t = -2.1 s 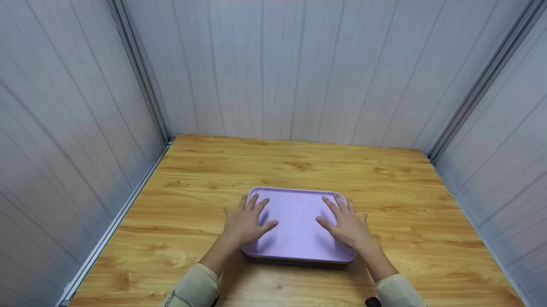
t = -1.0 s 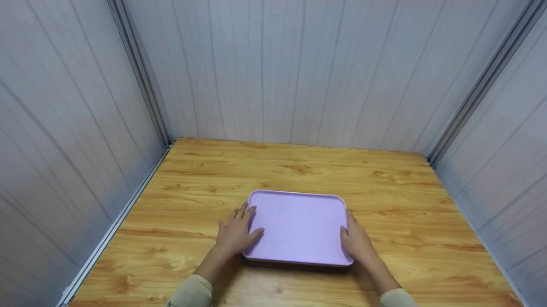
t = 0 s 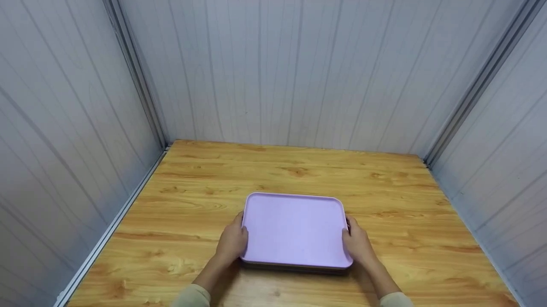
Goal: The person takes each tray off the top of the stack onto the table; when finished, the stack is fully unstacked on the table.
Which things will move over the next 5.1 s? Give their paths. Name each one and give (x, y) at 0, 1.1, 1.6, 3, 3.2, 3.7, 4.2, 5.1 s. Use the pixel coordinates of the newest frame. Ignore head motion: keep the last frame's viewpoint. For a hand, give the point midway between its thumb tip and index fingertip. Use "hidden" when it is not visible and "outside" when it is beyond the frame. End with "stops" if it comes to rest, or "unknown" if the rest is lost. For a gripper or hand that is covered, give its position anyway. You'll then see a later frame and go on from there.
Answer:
purple plastic tray: (296, 229) (293, 228) (290, 228) (279, 227) (278, 227) (272, 225) (267, 223) (251, 218)
left hand: (241, 218) (239, 221) (237, 220) (223, 235) (221, 237) (215, 230) (209, 227) (188, 222)

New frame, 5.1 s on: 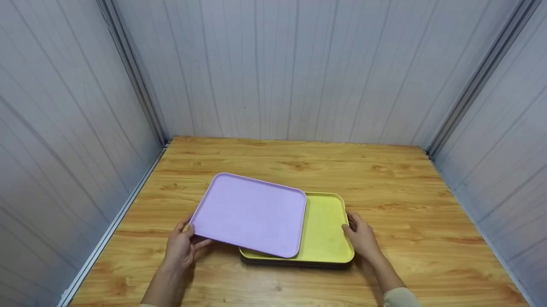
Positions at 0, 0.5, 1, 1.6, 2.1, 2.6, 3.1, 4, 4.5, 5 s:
purple plastic tray: (251, 213) (237, 209) (228, 207) (218, 204) (213, 202) (206, 201) (203, 201) (200, 203) stops
left hand: (188, 219) (174, 218) (167, 217) (159, 217) (153, 216) (146, 215) (142, 214) (140, 211) (145, 212) (149, 203)

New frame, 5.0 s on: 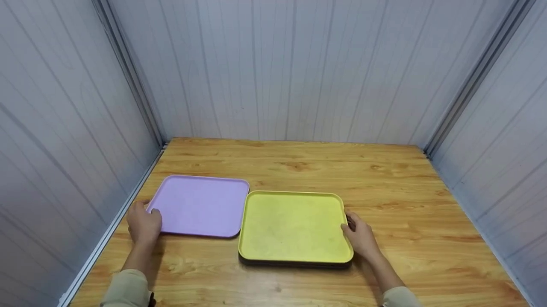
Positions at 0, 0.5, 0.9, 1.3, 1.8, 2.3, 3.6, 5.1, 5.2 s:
yellow plastic tray: (296, 226) (296, 226) (296, 226) (296, 226) (296, 226) (295, 225) (281, 222) (284, 211) (284, 209)
left hand: (147, 205) (187, 206) (222, 214) (239, 216) (243, 222) (243, 220) (230, 214) (228, 222) (229, 220)

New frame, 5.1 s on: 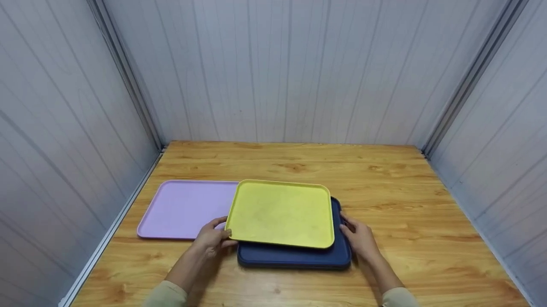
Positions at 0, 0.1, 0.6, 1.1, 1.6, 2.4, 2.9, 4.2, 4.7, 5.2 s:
yellow plastic tray: (282, 212) (282, 211) (283, 206) (284, 200) (284, 197) (285, 193) (285, 189) (287, 184) (289, 181) (288, 179)
left hand: (226, 224) (227, 222) (229, 216) (230, 209) (232, 204) (232, 198) (234, 195) (239, 187) (241, 187) (244, 188)

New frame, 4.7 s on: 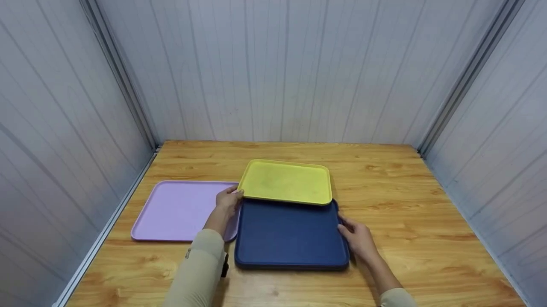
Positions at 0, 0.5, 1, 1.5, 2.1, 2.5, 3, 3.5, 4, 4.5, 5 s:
navy blue plastic tray: (291, 231) (291, 231) (291, 231) (291, 231) (291, 231) (291, 231) (291, 231) (291, 231) (292, 231) (295, 230) (301, 229)
left hand: (238, 187) (240, 188) (242, 187) (243, 187) (242, 189) (241, 192) (240, 197) (238, 214) (238, 223) stops
right hand: (336, 217) (335, 218) (336, 218) (336, 218) (336, 217) (336, 218) (336, 218) (336, 219) (338, 229) (343, 228) (348, 227)

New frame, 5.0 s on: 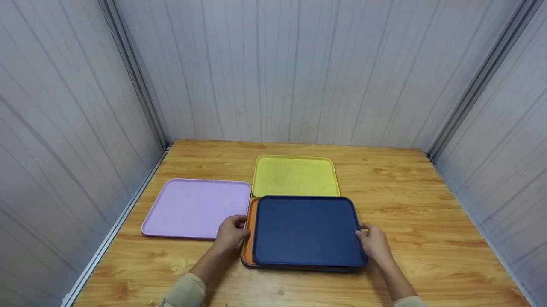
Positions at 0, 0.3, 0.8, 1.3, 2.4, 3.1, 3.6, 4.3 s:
navy blue plastic tray: (308, 230) (308, 231) (313, 230) (321, 230) (327, 228) (332, 227) (351, 219) (368, 212)
right hand: (355, 229) (355, 231) (362, 231) (369, 230) (381, 239) (387, 239) (403, 241) (417, 232)

